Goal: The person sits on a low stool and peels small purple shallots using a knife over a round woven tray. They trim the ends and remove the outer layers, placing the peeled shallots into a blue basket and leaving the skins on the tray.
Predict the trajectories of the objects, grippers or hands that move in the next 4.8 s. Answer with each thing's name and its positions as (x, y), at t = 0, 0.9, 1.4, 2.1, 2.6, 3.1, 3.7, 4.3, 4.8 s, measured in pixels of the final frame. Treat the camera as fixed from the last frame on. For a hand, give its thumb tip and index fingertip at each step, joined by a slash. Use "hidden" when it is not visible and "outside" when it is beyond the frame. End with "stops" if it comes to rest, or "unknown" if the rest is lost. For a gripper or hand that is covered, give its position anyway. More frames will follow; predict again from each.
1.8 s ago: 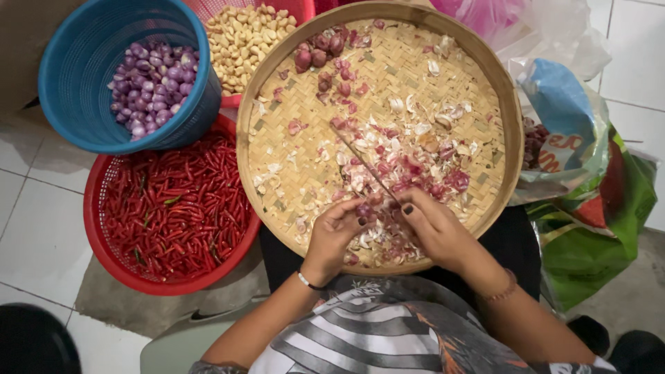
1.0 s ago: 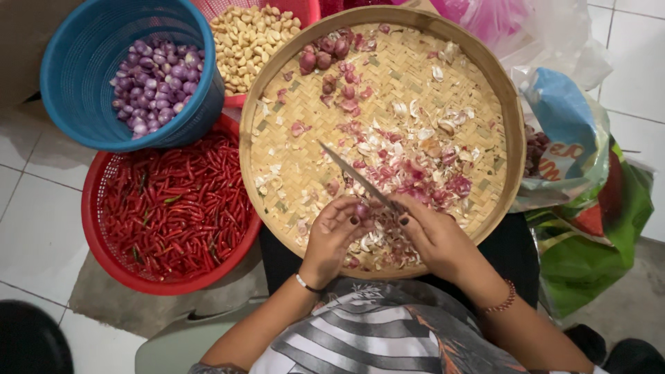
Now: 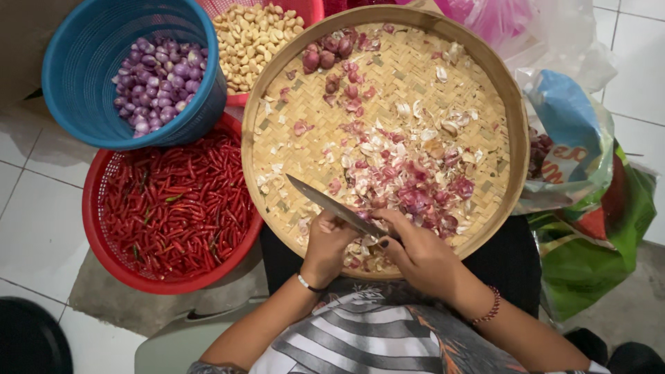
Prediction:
kitchen knife: (351, 218) (376, 190) (351, 219) (381, 189) (352, 210) (349, 215) (348, 218) (377, 204) (356, 211)
right hand: (383, 242)/(376, 213) (400, 223)/(387, 206) (385, 245)/(377, 215) (407, 223)/(391, 204) (383, 237)/(375, 216) (382, 242)/(376, 214) (385, 245)/(379, 215) (399, 230)/(385, 211) (384, 239)/(376, 216)

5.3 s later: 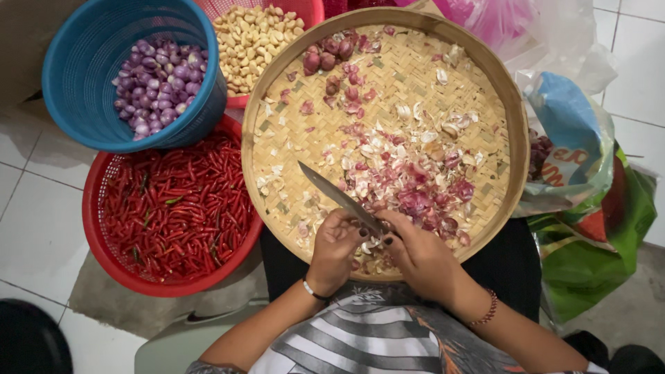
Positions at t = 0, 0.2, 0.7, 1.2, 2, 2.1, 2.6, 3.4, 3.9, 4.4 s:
kitchen knife: (357, 210) (379, 204) (355, 214) (352, 219) (354, 218) (353, 216) (351, 218) (352, 216) (349, 220) (357, 207)

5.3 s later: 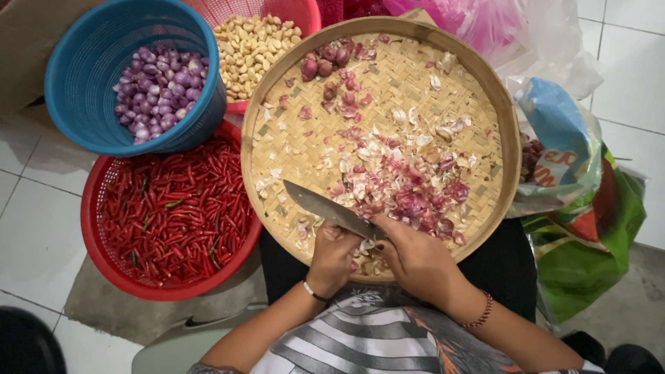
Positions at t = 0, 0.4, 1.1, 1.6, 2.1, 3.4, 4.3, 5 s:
kitchen knife: (348, 219) (375, 195) (348, 223) (348, 216) (361, 210) (378, 203) (363, 206) (375, 192)
right hand: (380, 245)/(377, 218) (398, 226)/(389, 208) (382, 249)/(379, 218) (384, 244)/(376, 222) (392, 238)/(385, 215) (394, 228)/(382, 210) (391, 234)/(382, 211) (397, 223)/(384, 206)

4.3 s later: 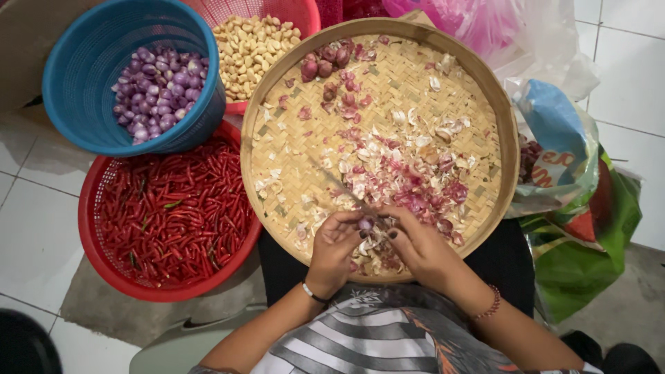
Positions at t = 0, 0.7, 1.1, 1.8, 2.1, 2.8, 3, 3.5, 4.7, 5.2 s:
kitchen knife: (363, 206) (374, 192) (343, 217) (404, 184) (360, 201) (306, 215) (307, 216) (336, 211) (375, 193) (348, 221)
small purple shallot: (365, 223) (364, 220) (348, 212) (323, 201) (326, 193) (334, 203) (335, 210) (340, 227) (368, 217) (365, 218)
left hand: (362, 232)/(361, 215) (359, 227)/(360, 211) (358, 225)/(356, 213) (318, 205)/(325, 189) (316, 201)/(320, 187) (328, 215)/(331, 195) (330, 219)/(330, 199) (332, 233)/(341, 219) (358, 222)/(365, 207) (364, 225)/(365, 209)
right hand: (391, 234)/(381, 211) (396, 223)/(384, 206) (378, 243)/(376, 214) (428, 217)/(419, 207) (393, 230)/(389, 200) (345, 239)/(338, 206) (351, 241)/(340, 212) (370, 245)/(355, 225) (402, 215)/(388, 196) (390, 249)/(383, 216)

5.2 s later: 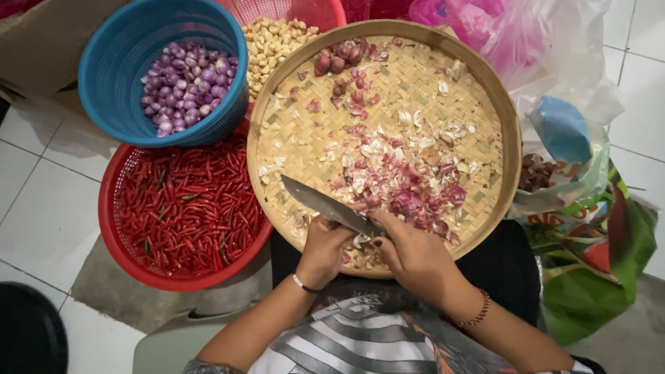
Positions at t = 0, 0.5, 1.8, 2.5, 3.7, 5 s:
kitchen knife: (342, 214) (347, 216) (398, 177) (402, 157) (335, 190) (351, 204)
small purple shallot: (339, 88) (339, 88) (339, 88) (354, 118) (344, 209) (351, 213)
left hand: (359, 223)/(362, 207) (357, 225)/(359, 210) (199, 85)/(176, 63) (375, 125)/(371, 118) (340, 216)/(341, 208) (353, 216)/(355, 201)
right hand: (381, 245)/(376, 212) (384, 243)/(379, 213) (425, 214)/(422, 190) (426, 218)/(421, 183) (362, 214)/(364, 201) (379, 234)/(374, 198)

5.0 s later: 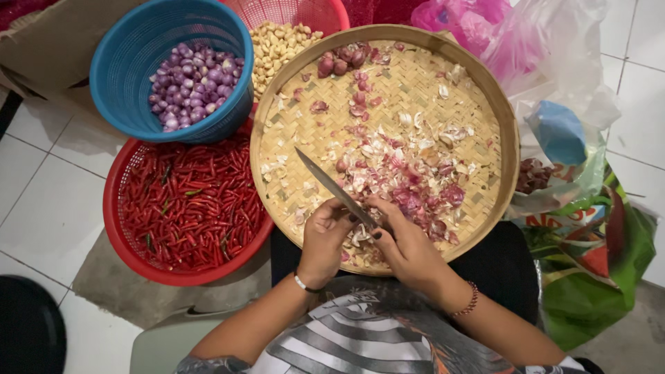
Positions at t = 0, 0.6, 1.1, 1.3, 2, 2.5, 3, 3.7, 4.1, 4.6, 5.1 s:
kitchen knife: (349, 203) (346, 204) (348, 199) (356, 193) (395, 184) (352, 203) (356, 193) (351, 206) (363, 193) (359, 195) (358, 198)
small purple shallot: (350, 213) (350, 217) (357, 218) (365, 215) (362, 215) (363, 208) (363, 212) stops
left hand: (352, 215)/(354, 200) (355, 218)/(359, 205) (361, 223)/(363, 209) (361, 223)/(367, 207) (354, 221)/(360, 205) (359, 222)/(354, 199) (360, 222)/(355, 203) (361, 227)/(354, 203) (362, 224)/(355, 205) (363, 225)/(356, 205) (363, 224)/(354, 199)
right hand: (376, 232)/(372, 198) (377, 235)/(373, 204) (373, 226)/(374, 203) (380, 221)/(375, 210) (405, 203)/(400, 197) (386, 237)/(383, 202) (387, 231)/(378, 211) (385, 238)/(380, 205) (392, 228)/(377, 207) (389, 231)/(380, 209) (388, 234)/(378, 208)

